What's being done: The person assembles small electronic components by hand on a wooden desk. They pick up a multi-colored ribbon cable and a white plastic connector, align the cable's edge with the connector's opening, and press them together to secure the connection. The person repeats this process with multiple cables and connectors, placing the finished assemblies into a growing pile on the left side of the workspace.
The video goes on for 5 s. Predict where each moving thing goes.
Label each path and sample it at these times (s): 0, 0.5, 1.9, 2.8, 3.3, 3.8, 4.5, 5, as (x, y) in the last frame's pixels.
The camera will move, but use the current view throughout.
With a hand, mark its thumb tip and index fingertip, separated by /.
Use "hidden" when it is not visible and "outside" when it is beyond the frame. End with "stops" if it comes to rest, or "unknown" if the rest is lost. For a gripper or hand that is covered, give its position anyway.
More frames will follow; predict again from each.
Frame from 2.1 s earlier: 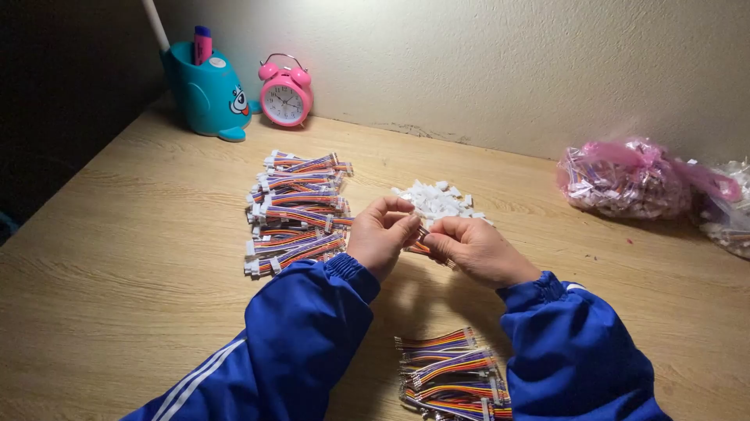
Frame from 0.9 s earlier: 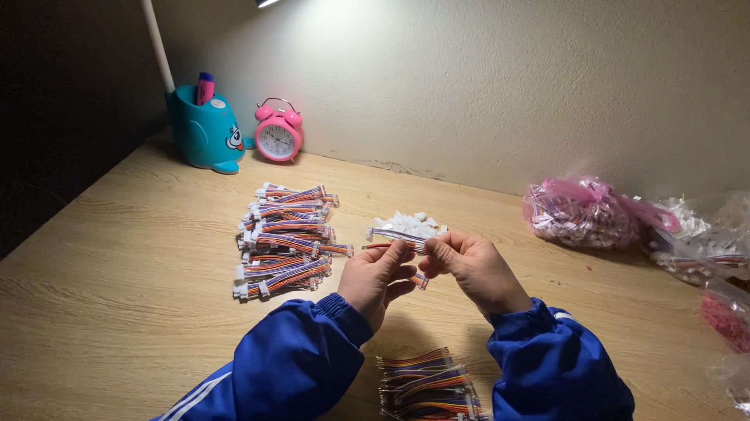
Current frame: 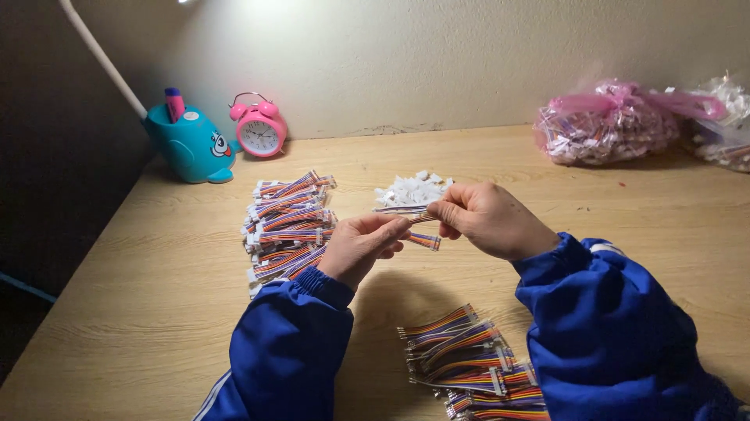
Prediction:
multicolored ribbon cable: (404, 213) (409, 207) (424, 203) (427, 204) (421, 211) (428, 217) stops
left hand: (413, 221)/(410, 221) (409, 218)/(409, 218) (403, 221)/(397, 224) (399, 221)/(396, 219) (397, 221)/(393, 219) (404, 226)/(405, 224) stops
right hand: (429, 204)/(440, 225) (419, 203)/(427, 218) (439, 195)/(449, 213) (447, 192)/(458, 209) (433, 197)/(444, 176) (412, 220)/(414, 221) (411, 228)/(415, 229) (413, 224)/(419, 228)

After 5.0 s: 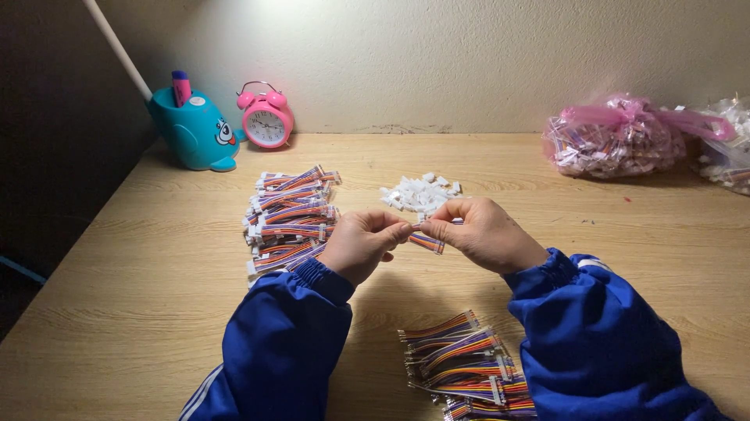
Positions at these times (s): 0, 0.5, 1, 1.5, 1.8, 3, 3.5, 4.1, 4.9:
multicolored ribbon cable: (438, 223) (434, 223) (434, 224) (434, 225) (435, 224) (440, 222) (440, 225) (440, 220) (404, 204)
left hand: (412, 229)/(410, 226) (410, 220)/(413, 227) (413, 228)/(408, 225) (413, 231)/(410, 228) (413, 231)/(411, 228) (404, 218)/(403, 217) (413, 226)/(408, 228) (399, 213)/(400, 213) (375, 205)/(381, 200)
right hand: (419, 226)/(424, 230) (423, 229)/(428, 230) (425, 229)/(429, 231) (423, 231)/(429, 236) (425, 233)/(426, 233) (431, 224)/(432, 228) (429, 230)/(430, 232) (432, 220)/(433, 222) (391, 213)/(396, 215)

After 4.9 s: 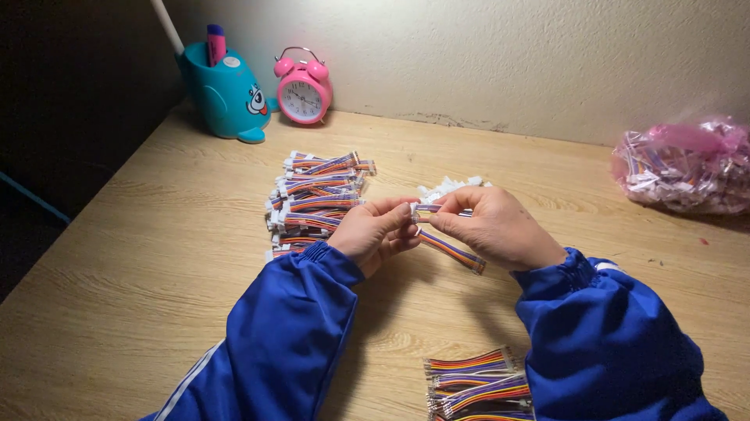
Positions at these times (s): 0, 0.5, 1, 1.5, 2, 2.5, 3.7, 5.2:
left hand: (411, 207)/(417, 200) (411, 208)/(419, 203) (411, 209)/(419, 203) (413, 210)/(419, 205) (424, 224)/(422, 210) (423, 220)/(425, 209) (420, 235)/(425, 218) (422, 219)/(426, 202)
right hand: (430, 223)/(435, 224) (439, 224)/(443, 227) (441, 225)/(444, 227) (442, 226)/(444, 228) (442, 229)/(445, 233) (448, 228)/(448, 231) (439, 232)/(449, 241) (443, 217)/(447, 225)

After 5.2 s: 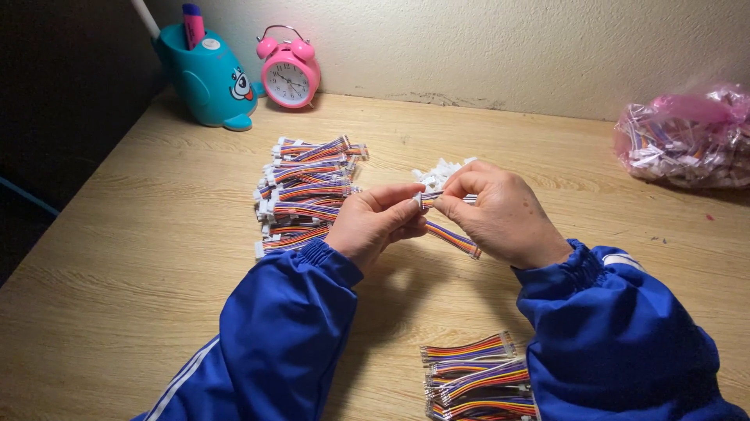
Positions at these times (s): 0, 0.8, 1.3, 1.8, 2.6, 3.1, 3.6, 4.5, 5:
multicolored ribbon cable: (448, 200) (444, 200) (444, 212) (440, 215) (447, 211) stops
right hand: (439, 202)/(444, 209) (435, 208)/(439, 212) (434, 221)/(438, 215) (430, 234)/(437, 231) (434, 223)/(438, 224) (438, 219)/(439, 222) (438, 222)/(441, 226) (438, 222)/(438, 221) (440, 225)/(441, 227)

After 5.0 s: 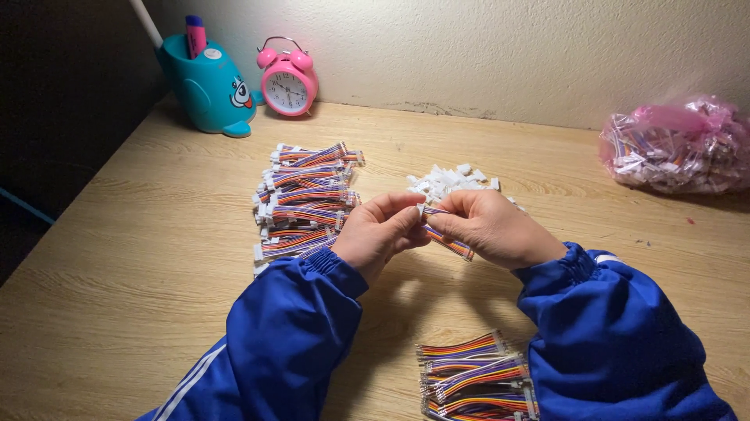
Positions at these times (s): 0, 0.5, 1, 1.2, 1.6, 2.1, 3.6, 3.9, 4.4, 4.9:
multicolored ribbon cable: (438, 213) (440, 217) (438, 218) (439, 221) (435, 215) (436, 214) (437, 220) (435, 215) (433, 231) (342, 194)
white plastic connector: (421, 210) (424, 213) (423, 215) (424, 215) (421, 210) (421, 210) (427, 216) (409, 209) (403, 221) hidden
left hand: (418, 208)/(423, 198) (419, 212)/(425, 204) (418, 214)/(426, 205) (420, 213)/(424, 205) (420, 211)/(422, 205) (423, 212)/(425, 208) (428, 216)/(430, 210) (406, 203)/(412, 198) (415, 224)/(412, 220) (317, 189)/(311, 185)
right hand: (433, 227)/(434, 228) (431, 233)/(435, 239) (428, 233)/(433, 242) (428, 236)/(436, 240) (426, 226)/(430, 234) (430, 226)/(432, 230) (432, 227)/(432, 238) (449, 226)/(451, 237) (447, 241)/(449, 252) (513, 262)/(513, 245)

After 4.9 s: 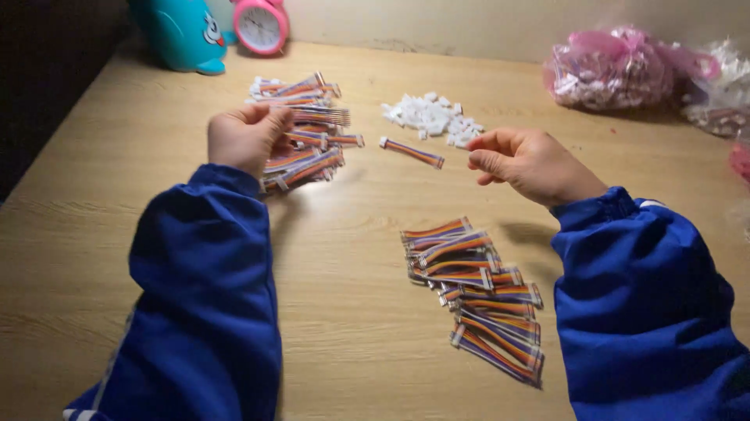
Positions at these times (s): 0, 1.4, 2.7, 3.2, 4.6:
multicolored ribbon cable: (316, 116) (316, 136) stops
multicolored ribbon cable: hidden (437, 180) (430, 142) (437, 159) (435, 170)
left hand: (293, 110)/(286, 109) (397, 141)/(396, 130) (429, 129)/(434, 144) (430, 139)/(432, 138) (442, 162)/(441, 164)
right hand: (467, 158)/(467, 149) (464, 185)/(478, 185) (450, 128)/(451, 141) (454, 142)/(460, 153) (453, 149)/(459, 168)

